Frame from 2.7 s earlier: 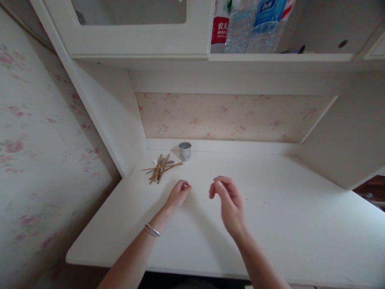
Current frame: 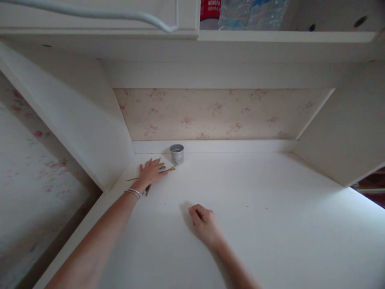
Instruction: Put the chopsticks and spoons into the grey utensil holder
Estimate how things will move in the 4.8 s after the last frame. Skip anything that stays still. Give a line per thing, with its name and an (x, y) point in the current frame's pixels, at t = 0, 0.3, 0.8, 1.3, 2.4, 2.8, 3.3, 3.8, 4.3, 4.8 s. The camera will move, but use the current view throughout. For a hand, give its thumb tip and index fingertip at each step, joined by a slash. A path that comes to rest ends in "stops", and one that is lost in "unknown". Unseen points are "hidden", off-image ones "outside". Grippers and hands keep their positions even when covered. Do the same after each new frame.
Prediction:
grey utensil holder: (177, 154) (177, 154) (177, 154) (177, 154) (187, 167) (200, 198) stops
wooden chopstick: (162, 172) (164, 171) (138, 210) (125, 223) (136, 226) (136, 226) (138, 226) (158, 195) (177, 163) (191, 161)
left hand: (167, 172)/(164, 165) (166, 174)/(164, 167) (157, 204)/(158, 194) (169, 204)/(169, 193) (190, 222)/(193, 225) (190, 222)/(193, 226) (161, 216)/(164, 213) unknown
right hand: (191, 208)/(190, 218) (191, 206)/(191, 217) (189, 210)/(188, 219) (179, 181)/(178, 179) (191, 167)/(191, 165) (207, 202)/(205, 197) (214, 211)/(212, 199) (223, 208)/(220, 202) (220, 209)/(217, 205) (220, 208)/(216, 206)

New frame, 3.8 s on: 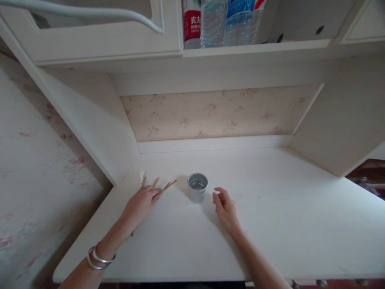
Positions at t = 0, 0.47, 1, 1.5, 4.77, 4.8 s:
wooden chopstick: (160, 184) (174, 157) (187, 155) (191, 159) (200, 166) (200, 166)
right hand: (215, 194)/(214, 191) (213, 195)/(211, 194) (213, 194)/(210, 194) (213, 194)/(210, 193) (168, 167)/(177, 154) (174, 164)/(181, 153)

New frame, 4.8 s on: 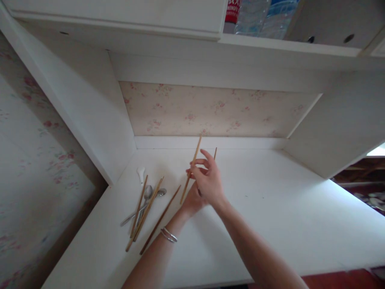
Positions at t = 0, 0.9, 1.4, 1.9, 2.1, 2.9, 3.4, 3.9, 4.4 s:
wooden chopstick: (191, 169) (209, 168) stops
wooden chopstick: (161, 218) (161, 218) (161, 218) (161, 218) (164, 211) (202, 147) (206, 168) (209, 168) (209, 168)
right hand: (193, 165)/(198, 152) (213, 167)/(208, 171) (215, 177)/(213, 167) (209, 195)/(216, 175) stops

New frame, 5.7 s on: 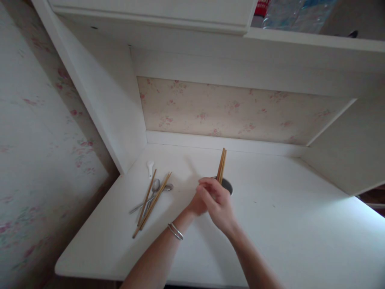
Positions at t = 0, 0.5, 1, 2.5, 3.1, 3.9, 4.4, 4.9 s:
wooden chopstick: (152, 204) (153, 204) (158, 202) (244, 151) (228, 169) (225, 172) (225, 173) hidden
right hand: (201, 188)/(199, 183) (155, 199)/(158, 198) (162, 195)/(162, 195) (234, 158)/(235, 149) (230, 170)/(223, 174) (227, 177)/(222, 175) (218, 200)/(223, 180) (218, 199)/(222, 181)

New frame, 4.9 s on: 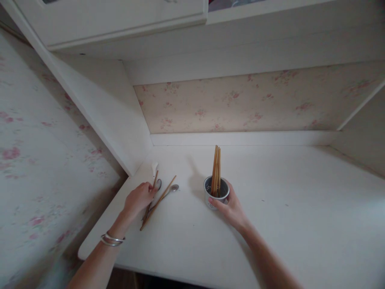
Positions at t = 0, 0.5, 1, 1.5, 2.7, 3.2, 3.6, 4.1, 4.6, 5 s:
wooden chopstick: (152, 193) (153, 187) (200, 151) (214, 168) hidden hidden hidden hidden hidden hidden
wooden chopstick: (159, 202) (159, 202) (159, 202) (159, 202) (159, 202) (163, 199) (184, 157) (234, 154) (222, 171) (224, 171)
left hand: (158, 187)/(153, 191) (158, 180)/(156, 185) (202, 154)/(200, 148) (214, 172)/(214, 172) (222, 202)/(212, 177) (224, 203)/(215, 177) unknown
right hand: (210, 198)/(218, 179) (210, 198)/(218, 179) (211, 198)/(218, 179) (211, 198)/(218, 177) (158, 205)/(157, 201) (163, 201)/(159, 189) (174, 172)/(176, 157) (229, 156)/(225, 156) (220, 176)/(216, 182) (223, 177)/(222, 169)

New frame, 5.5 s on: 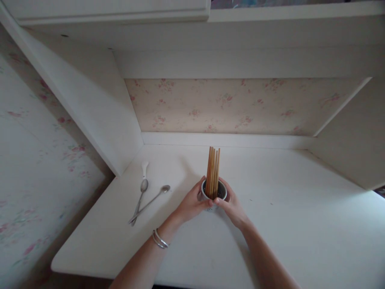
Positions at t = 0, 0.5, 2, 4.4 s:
grey utensil holder: (213, 193) (214, 195) (215, 196) (205, 196)
round-bowled long metal spoon: (150, 203) (151, 202) (205, 181) (203, 178)
oval-bowled metal spoon: (140, 201) (140, 201) (140, 201) (202, 168)
left hand: (216, 204)/(212, 177) (162, 195)/(160, 194) (208, 178)/(207, 180) (213, 207)/(211, 185)
right hand: (215, 198)/(214, 177) (213, 199)/(216, 178) (215, 199)/(217, 179) (198, 164)/(203, 163)

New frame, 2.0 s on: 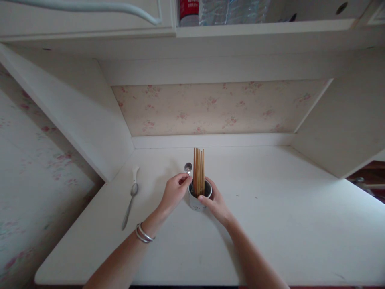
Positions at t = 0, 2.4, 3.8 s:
grey utensil holder: (200, 193) (190, 195) (199, 195)
oval-bowled metal spoon: (130, 205) (183, 167) (201, 185)
left hand: (192, 177)/(193, 179) (197, 204)/(196, 183) (153, 173)/(152, 175)
right hand: (199, 196)/(202, 177) (178, 163)/(184, 162) (193, 196)/(199, 180)

